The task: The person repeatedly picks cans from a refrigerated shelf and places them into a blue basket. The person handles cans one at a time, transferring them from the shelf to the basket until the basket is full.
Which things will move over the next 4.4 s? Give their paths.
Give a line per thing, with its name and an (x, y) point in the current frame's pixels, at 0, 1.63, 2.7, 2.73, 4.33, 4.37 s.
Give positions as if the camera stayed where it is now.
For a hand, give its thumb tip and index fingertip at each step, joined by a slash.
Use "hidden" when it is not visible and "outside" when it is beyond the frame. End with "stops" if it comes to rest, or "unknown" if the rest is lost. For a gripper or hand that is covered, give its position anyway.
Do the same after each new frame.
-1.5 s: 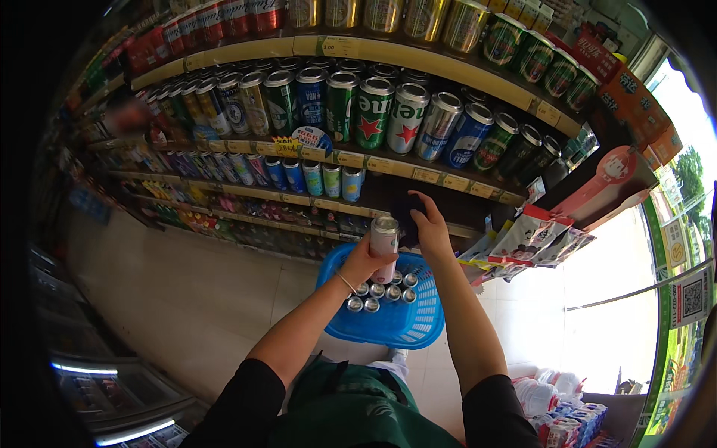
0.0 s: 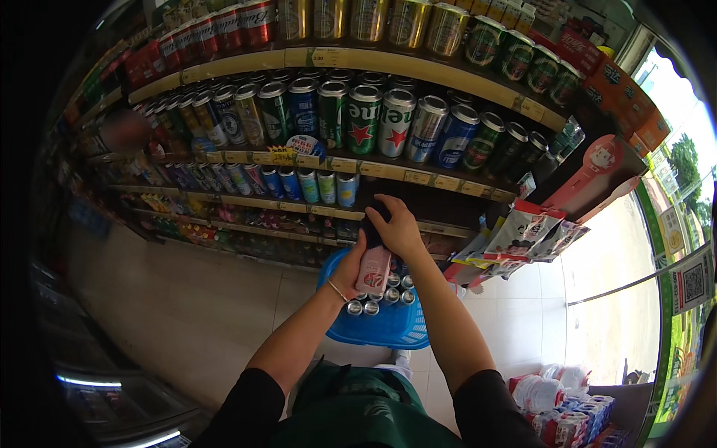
pink drink can: (374, 269) (387, 313) stops
dark wiping cloth: (374, 224) hidden hidden hidden (395, 235) (401, 234)
left hand: (364, 233)/(389, 243) (366, 327)/(366, 307) (365, 248)/(357, 225) (364, 249)/(356, 226) (384, 277)/(376, 250) (382, 273)/(374, 249)
right hand: (371, 212)/(379, 194) (384, 321)/(391, 302) (372, 171)/(383, 165) (372, 171)/(383, 164) (406, 233)/(402, 211) (409, 231)/(408, 210)

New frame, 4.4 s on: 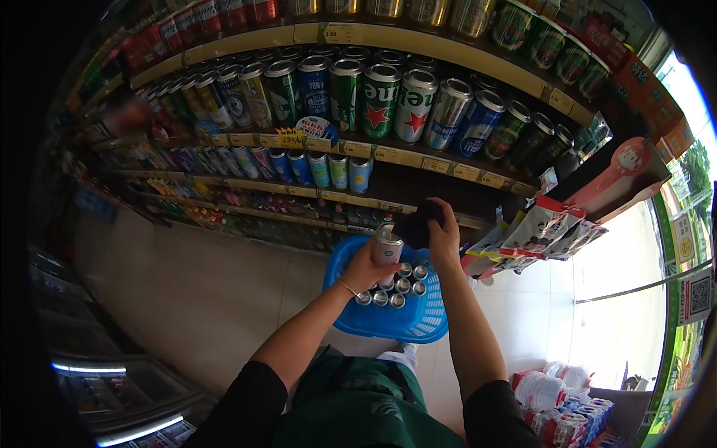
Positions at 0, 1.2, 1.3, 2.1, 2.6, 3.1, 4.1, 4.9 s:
pink drink can: (388, 248) (371, 230) (372, 272) (393, 252) (420, 299) (410, 307) stops
light blue can with yellow fruit: (360, 175) (360, 175) (360, 175) (360, 175) (360, 175) (360, 175) (355, 177) (363, 256)
dark wiping cloth: (418, 225) (348, 252) (364, 219) (416, 245) hidden hidden hidden (371, 254)
left hand: (396, 265)/(389, 239) (343, 224)/(376, 231) (353, 229)/(387, 239) (406, 262)/(400, 236) (413, 313)/(414, 287) (397, 323)/(403, 302) (344, 217)/(336, 200) (379, 271)/(367, 237)
right hand: (427, 223)/(427, 200) (355, 262)/(351, 231) (371, 231)/(371, 204) (404, 246)/(411, 228) (415, 310)/(429, 293) (406, 314)/(415, 299) (349, 175)/(369, 163) (377, 248)/(370, 227)

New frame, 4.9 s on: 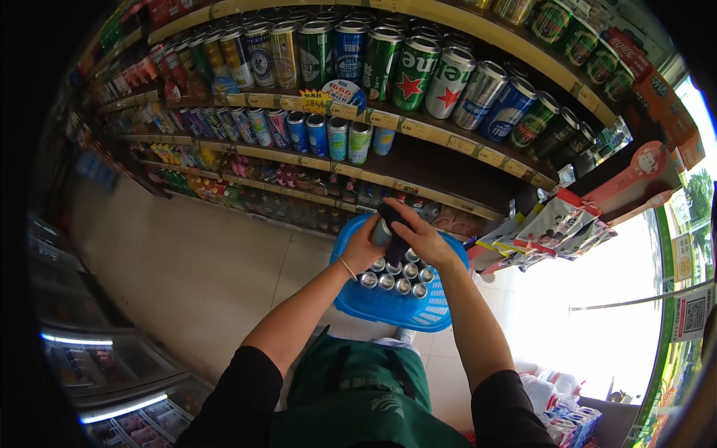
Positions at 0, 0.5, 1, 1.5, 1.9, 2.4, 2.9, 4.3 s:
light blue can with yellow fruit: (382, 233) (386, 242) (377, 249) (381, 241) (378, 217) (393, 236) (429, 279) (408, 302)
dark wiping cloth: (393, 230) (419, 223) (375, 199) (392, 207) (390, 206) (418, 198) (437, 276) hidden
left hand: (396, 250)/(387, 215) (377, 225)/(388, 214) (361, 212)/(399, 232) (395, 240)/(391, 226) (360, 192)/(389, 196) (392, 221)/(401, 217) (429, 301)/(435, 271) (395, 193)/(393, 170)
right hand: (401, 223)/(394, 201) (416, 222)/(418, 201) (387, 195)/(378, 189) (403, 221)/(384, 195) (390, 222)/(384, 194) (420, 194)/(409, 180) (425, 289)/(440, 271) (413, 141)/(422, 137)

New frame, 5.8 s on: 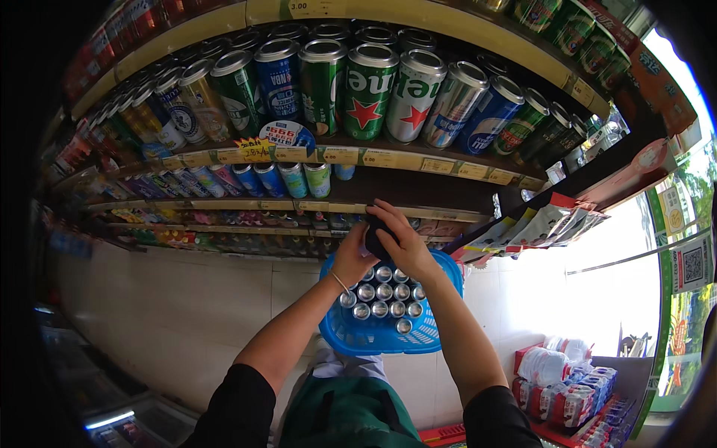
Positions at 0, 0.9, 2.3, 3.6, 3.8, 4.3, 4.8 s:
pink drink can: (369, 243) (381, 263) (375, 258) (369, 327) stops
light blue can with yellow fruit: (344, 171) (344, 171) (344, 171) (344, 171) (344, 171) (342, 172) (349, 241)
dark wiping cloth: (378, 235) (366, 213) (411, 247) hidden hidden hidden (370, 245)
left hand: (384, 254)/(373, 226) (355, 228)/(388, 234) (392, 279)/(376, 243) (366, 319)/(366, 296) (348, 259)/(344, 237) (344, 222)/(338, 208) (354, 250)/(343, 218)
right hand: (383, 234)/(373, 210) (366, 207)/(361, 188) (408, 257)/(401, 227) (365, 304)/(373, 298) (359, 219)/(372, 222) (340, 167)/(350, 151) (358, 253)/(356, 214)

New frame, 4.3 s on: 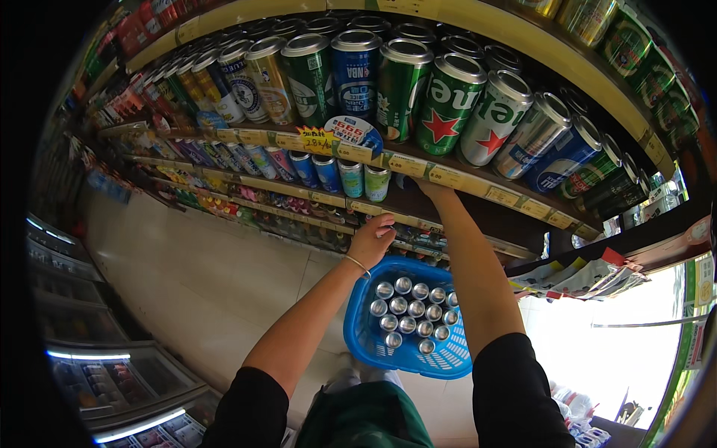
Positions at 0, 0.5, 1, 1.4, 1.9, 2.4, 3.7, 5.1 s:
light blue can with yellow fruit: (404, 181) (400, 255) (381, 311) (386, 319) (369, 331) (408, 341) (390, 326) hidden
dark wiping cloth: hidden (419, 263) (395, 298) (441, 282) (366, 287) (413, 270) hidden hidden
left hand: (396, 232)/(393, 216) (400, 263)/(397, 229) (396, 315)/(389, 284) (399, 311)/(395, 282) (374, 285)/(388, 274) (416, 311)/(424, 289) (392, 337)/(388, 305) (376, 283)/(365, 259)
right hand: (402, 175)/(415, 161) (405, 268)/(413, 229) (396, 309)/(394, 275) (447, 273)/(444, 254) (367, 300)/(368, 270) (428, 256)/(412, 255) (385, 336)/(397, 308) (368, 179)/(397, 172)

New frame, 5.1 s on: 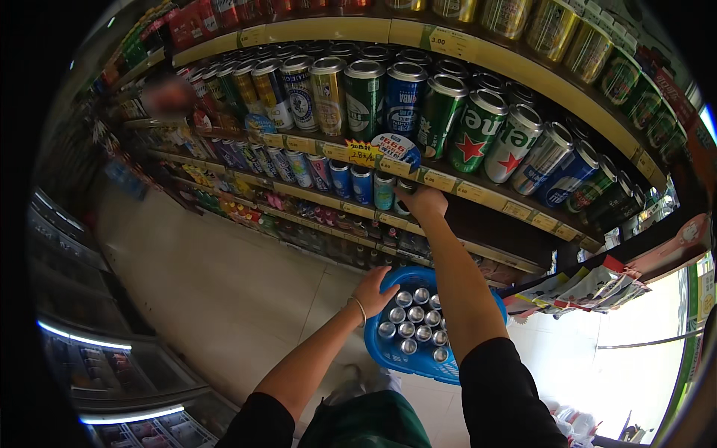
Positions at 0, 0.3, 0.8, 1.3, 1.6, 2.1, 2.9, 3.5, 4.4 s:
lime green drink can: (403, 198) (404, 209) (388, 282) (394, 288) (379, 279) (403, 309) (397, 347) (426, 347) (418, 355)
dark wiping cloth: hidden (411, 221) (402, 263) (436, 254) (359, 310) (409, 246) (406, 270) (444, 333) hidden
left hand: (397, 289)/(387, 267) (397, 263)/(381, 236) (400, 292)/(390, 260) (408, 298)/(396, 265) (357, 265)/(390, 261) (389, 264)/(414, 271) (381, 281)/(421, 301) (431, 348)/(429, 313) (404, 375)/(409, 343)
right hand: (394, 194)/(418, 189) (396, 223)/(413, 194) (412, 275)/(406, 251) (438, 244)/(441, 231) (377, 317)/(369, 288) (405, 244)/(406, 238) (417, 265)/(397, 260) (425, 344)/(437, 312) (415, 354)/(424, 343)

